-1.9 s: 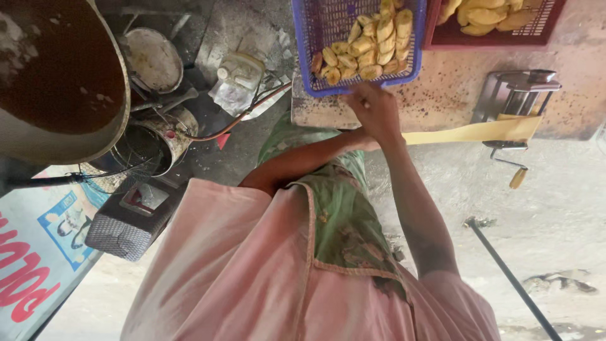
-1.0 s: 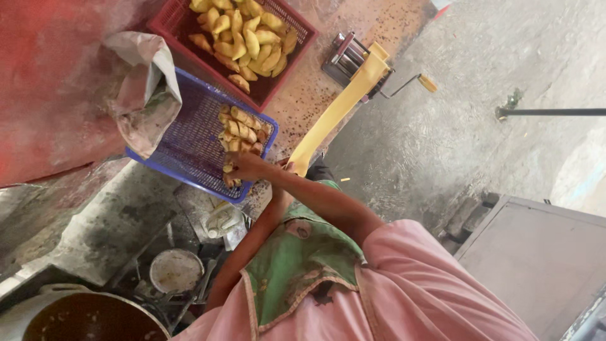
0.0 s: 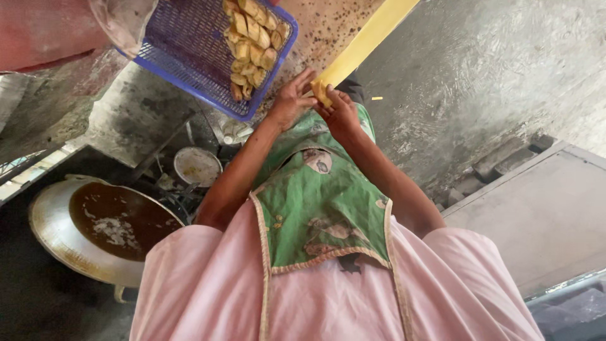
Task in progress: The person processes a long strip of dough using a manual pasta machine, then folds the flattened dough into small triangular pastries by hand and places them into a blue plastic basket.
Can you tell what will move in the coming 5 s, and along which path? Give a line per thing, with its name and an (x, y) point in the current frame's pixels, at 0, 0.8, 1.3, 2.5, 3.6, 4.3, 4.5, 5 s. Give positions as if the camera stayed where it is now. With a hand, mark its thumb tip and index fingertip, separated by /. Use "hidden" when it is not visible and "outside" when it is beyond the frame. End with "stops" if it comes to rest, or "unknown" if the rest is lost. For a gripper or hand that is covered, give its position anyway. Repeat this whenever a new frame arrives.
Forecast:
long yellow dough strip: (367, 40) (365, 29) (386, 10) (402, 59) (357, 50) (365, 42) (367, 40) (406, 14)
banana piece for dough-wrapped pastry: (322, 93) (330, 68) (318, 91) hidden hidden hidden hidden hidden
banana piece for dough-wrapped pastry: hidden hidden hidden hidden (321, 108) (328, 92) (326, 89) (308, 93)
left hand: (312, 103)/(312, 77) (330, 54)/(341, 60) (321, 62)/(327, 74) (340, 144)/(337, 138) (312, 108)/(315, 91) (323, 77)/(333, 83) (326, 74)/(332, 80) (324, 80)/(317, 101)
right hand: (330, 91)/(322, 91) (341, 61)/(328, 76) (336, 43)/(329, 50) (274, 111)/(275, 107) (325, 104)/(317, 105) (336, 86)/(324, 98) (338, 78)/(325, 95) (341, 102)/(339, 109)

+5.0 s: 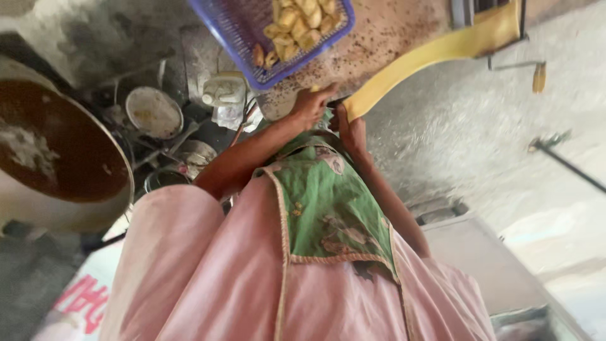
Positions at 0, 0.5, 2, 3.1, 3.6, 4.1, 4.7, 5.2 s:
long yellow dough strip: (426, 54) (420, 95) (343, 56) (351, 70) (355, 66) (427, 44) (416, 54) (396, 45)
banana piece for dough-wrapped pastry: hidden hidden (297, 105) (311, 114) (300, 116) hidden hidden hidden
left hand: (336, 84)/(321, 101) (372, 151)/(372, 125) (289, 101)/(297, 101) (310, 100)/(317, 104) (310, 102)/(309, 109) (394, 50)/(362, 7) (332, 109)/(332, 105) (316, 96)/(319, 94)
right hand: (341, 110)/(334, 116) (311, 121)/(313, 119) (299, 110)/(300, 103) (321, 107)/(309, 120) (315, 106)/(314, 114) (336, 118)/(329, 132) (318, 59)/(304, 52) (327, 100)/(334, 96)

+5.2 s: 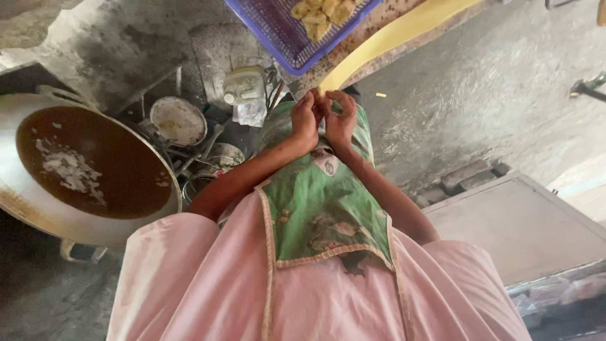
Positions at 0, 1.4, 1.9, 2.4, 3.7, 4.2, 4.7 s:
long yellow dough strip: (393, 36) (376, 57) (400, 45) (425, 46) (388, 40) (386, 44) (385, 38)
banana piece for dough-wrapped pastry: (322, 96) (327, 92) (306, 93) hidden hidden hidden hidden
banana piece for dough-wrapped pastry: hidden hidden hidden hidden (334, 82) (341, 90) (341, 71)
left hand: (316, 98)/(319, 95) (333, 84)/(336, 90) (325, 87)/(320, 102) (376, 91)/(382, 92) (325, 88)/(327, 65) (342, 77)/(336, 86) (348, 65)/(348, 70)
right hand: (325, 102)/(332, 98) (338, 90)/(319, 107) (339, 94)/(333, 102) (335, 83)/(331, 91) (336, 82)/(336, 76) (350, 84)/(343, 83) (354, 63)/(333, 82)

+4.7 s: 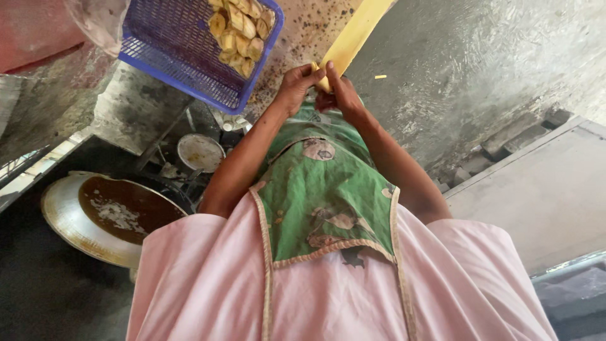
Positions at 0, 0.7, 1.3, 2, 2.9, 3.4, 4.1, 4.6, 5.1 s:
long yellow dough strip: (355, 36) (398, 50) (402, 74) (342, 26) (344, 13) (350, 4) hidden hidden hidden
banana piece for dough-wrapped pastry: (321, 79) outside hidden hidden hidden hidden hidden hidden hidden
banana piece for dough-wrapped pastry: hidden hidden hidden (307, 48) (316, 54) (323, 36) (294, 77) outside hidden
left hand: (323, 72)/(326, 76) (324, 25)/(327, 8) (399, 64)/(403, 45) (299, 70)/(303, 63) (323, 41)/(324, 47) (327, 11)/(334, 30) (306, 62)/(308, 73) outside outside
right hand: (332, 68)/(318, 90) (356, 99)/(354, 111) (267, 42)/(259, 19) (316, 58)/(315, 45) (325, 48)/(320, 45) (334, 27)/(320, 39) (344, 45)/(338, 49) (398, 96)/(387, 95) (410, 113)/(403, 111)

